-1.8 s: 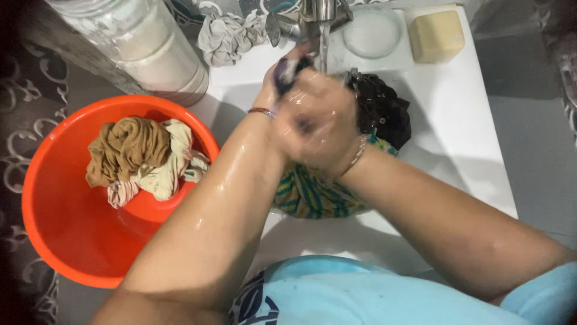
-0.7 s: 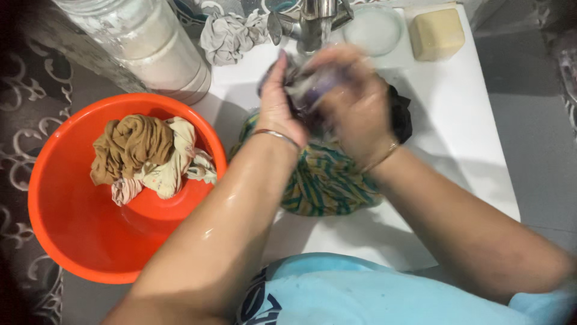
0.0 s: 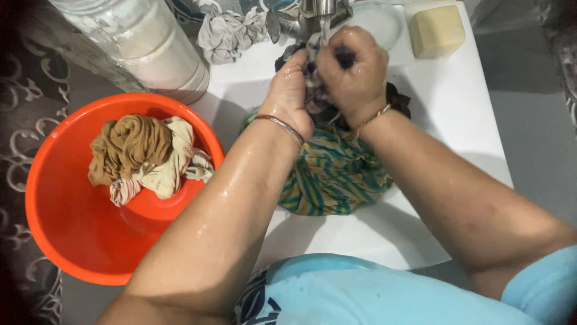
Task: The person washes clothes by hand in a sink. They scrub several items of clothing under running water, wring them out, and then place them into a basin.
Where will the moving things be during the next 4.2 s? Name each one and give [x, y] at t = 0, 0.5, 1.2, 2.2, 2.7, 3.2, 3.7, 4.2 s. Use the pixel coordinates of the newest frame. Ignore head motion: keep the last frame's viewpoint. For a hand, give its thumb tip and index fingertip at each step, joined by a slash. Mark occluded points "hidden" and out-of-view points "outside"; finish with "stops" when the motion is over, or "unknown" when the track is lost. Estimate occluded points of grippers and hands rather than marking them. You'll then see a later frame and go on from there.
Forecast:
purple plaid cloth: [316, 79] [320, 86] [297, 91] [280, 62] [328, 75] [316, 75] [347, 60] [328, 51]
left hand: [304, 53]/[321, 58] [335, 66]/[328, 76] [304, 52]/[322, 60] [249, 15]/[266, 19] [287, 40]/[338, 36] [286, 47]/[346, 65] [339, 71]/[368, 67] [356, 80]/[329, 63]
right hand: [311, 49]/[323, 53] [341, 71]/[352, 64] [284, 100]/[291, 92] [319, 119]/[306, 54] [353, 50]/[322, 25] [334, 79]/[338, 32] [379, 46]/[356, 30] [304, 53]/[317, 33]

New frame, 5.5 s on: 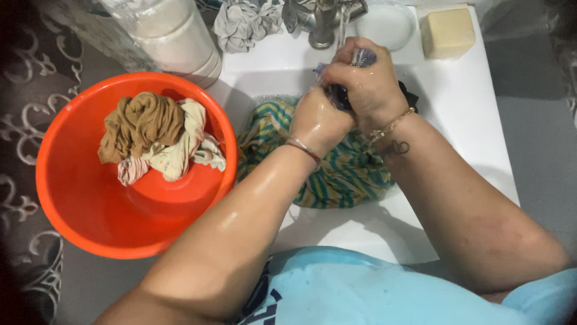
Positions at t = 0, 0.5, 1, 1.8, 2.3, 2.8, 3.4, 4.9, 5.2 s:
purple plaid cloth: [344, 83] [342, 93] [148, 174] [177, 190] [101, 197] stops
green and yellow striped cloth: [332, 170] [332, 170] [332, 170] [332, 170] [309, 157] [329, 176] [341, 142] [353, 140] [344, 132]
orange plastic basin: [136, 165] [136, 165] [136, 165] [133, 159] [114, 174] stops
left hand: [361, 107]/[345, 101] [319, 105]/[309, 76] [167, 174]/[134, 96] [182, 180]/[107, 104] [249, 135]/[210, 78] [319, 99]/[309, 60] [289, 130]/[294, 73] [345, 143]/[377, 105] [336, 127]/[385, 103]
right hand: [322, 72]/[339, 64] [351, 28]/[352, 48] [185, 137]/[180, 133] [214, 190]/[196, 183] [327, 154]/[324, 107] [316, 137]/[318, 100] [376, 72]/[380, 43] [387, 29]/[367, 36] [378, 18]/[360, 52]

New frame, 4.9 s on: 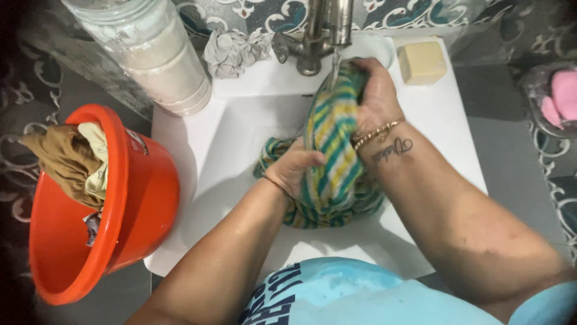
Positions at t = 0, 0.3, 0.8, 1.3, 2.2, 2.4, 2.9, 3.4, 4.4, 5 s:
green and yellow striped cloth: [332, 153] [323, 147] [328, 162] [326, 171] [327, 154] [328, 146] [327, 155] [298, 101] [272, 214] [266, 236]
small blue-grey cloth: hidden hidden hidden hidden hidden hidden hidden hidden [319, 163] [305, 167]
left hand: [325, 156]/[351, 121] [315, 143]/[359, 119] [337, 136]/[352, 130] [343, 140]/[303, 97] [293, 111]/[343, 118] [310, 120]/[344, 119] [347, 110]/[303, 86] [289, 64]/[280, 58] [224, 176]/[241, 172] [250, 203]/[244, 187]
right hand: [357, 54]/[339, 59] [348, 44]/[334, 73] [346, 55]/[324, 59] [321, 58]/[346, 43] [383, 63]/[339, 56] [353, 48]/[334, 38] [310, 45]/[317, 34] [298, 178]/[342, 95] [312, 220]/[285, 191] [306, 170]/[302, 153]

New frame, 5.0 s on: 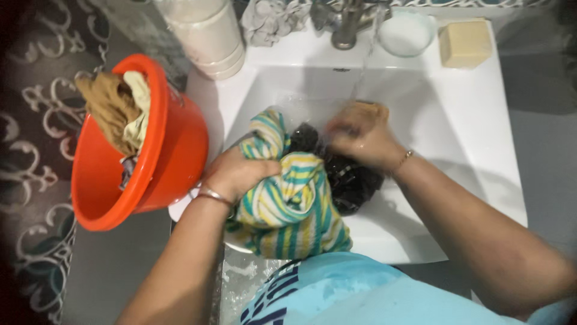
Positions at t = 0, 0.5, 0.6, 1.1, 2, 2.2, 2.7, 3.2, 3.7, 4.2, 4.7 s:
green and yellow striped cloth: [288, 199] [298, 188] [298, 188] [304, 186] stops
dark brown plaid garment: [347, 179] [364, 188] [365, 192] [368, 192] [378, 205] stops
small mustard cloth: [368, 112] [368, 124] [369, 126] [369, 136] hidden hidden hidden hidden hidden hidden hidden
left hand: [275, 166]/[269, 152] [276, 159]/[265, 151] [275, 157]/[266, 151] [278, 156]/[272, 154] stops
right hand: [333, 142]/[330, 126] [343, 162]/[340, 155] [343, 164]/[343, 161] [330, 164]/[327, 144] [352, 169]/[353, 171] [352, 169]/[352, 169] [352, 169]/[352, 169] [352, 169]/[352, 170] [352, 169]/[352, 170] [352, 169]/[352, 169] [352, 167]/[356, 167]

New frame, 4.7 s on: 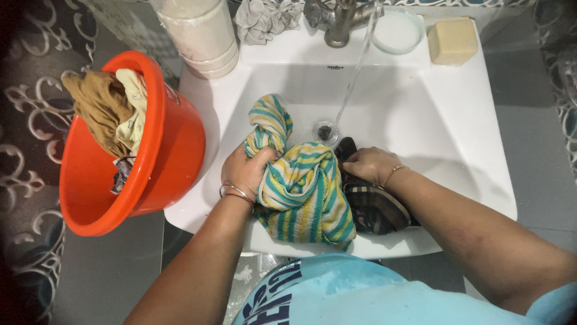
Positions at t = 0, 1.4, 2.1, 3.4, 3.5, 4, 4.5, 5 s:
green and yellow striped cloth: [298, 183] [296, 175] [293, 172] [303, 165] [304, 165] [306, 168] [320, 170] [320, 170]
dark brown plaid garment: [372, 202] [354, 130] [336, 100] [327, 92] [326, 100] [328, 100] [350, 98] [344, 80]
left hand: [274, 153]/[269, 151] [274, 170]/[273, 154] [281, 183]/[248, 142] [292, 171]/[286, 154] [293, 171]/[287, 154] [293, 166]/[288, 142] [362, 52]/[353, 27] [333, 60]/[338, 51]
right hand: [344, 167]/[348, 167] [376, 140]/[389, 117] [353, 59]/[355, 55] [342, 79]/[339, 62] [349, 79]/[344, 55] [357, 64]/[362, 52] [363, 64]/[380, 19] [369, 44]/[360, 33]

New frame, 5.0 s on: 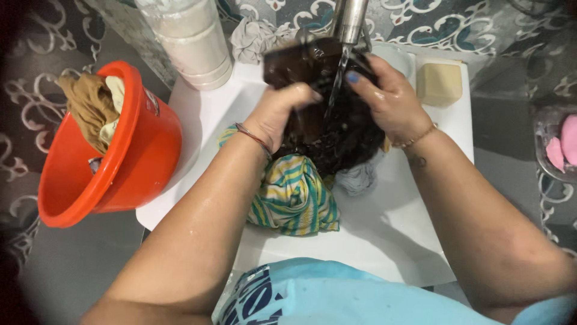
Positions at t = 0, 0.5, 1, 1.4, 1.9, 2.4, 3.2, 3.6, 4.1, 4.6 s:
dark brown plaid garment: [326, 108] [311, 75] [317, 94] [314, 91] [319, 105] [300, 70] [313, 104] [302, 113] [268, 77] [298, 69]
left hand: [315, 90]/[322, 81] [305, 35]/[319, 36] [239, 60]/[278, 64] [223, 52]/[275, 52] [228, 77]/[274, 76] [197, 10]/outside [264, 68]/[263, 58] [264, 71]/[284, 73] outside/[212, 1] [123, 20]/[170, 7]
right hand: [351, 78]/[344, 66] [323, 142]/[323, 104] [397, 47]/[399, 26] [390, 46]/[390, 32] [367, 45]/[374, 35] [306, 162]/[377, 73] [387, 61]/[387, 25] [349, 110]/[354, 80] [320, 149]/[333, 113] [408, 42]/[392, 28]

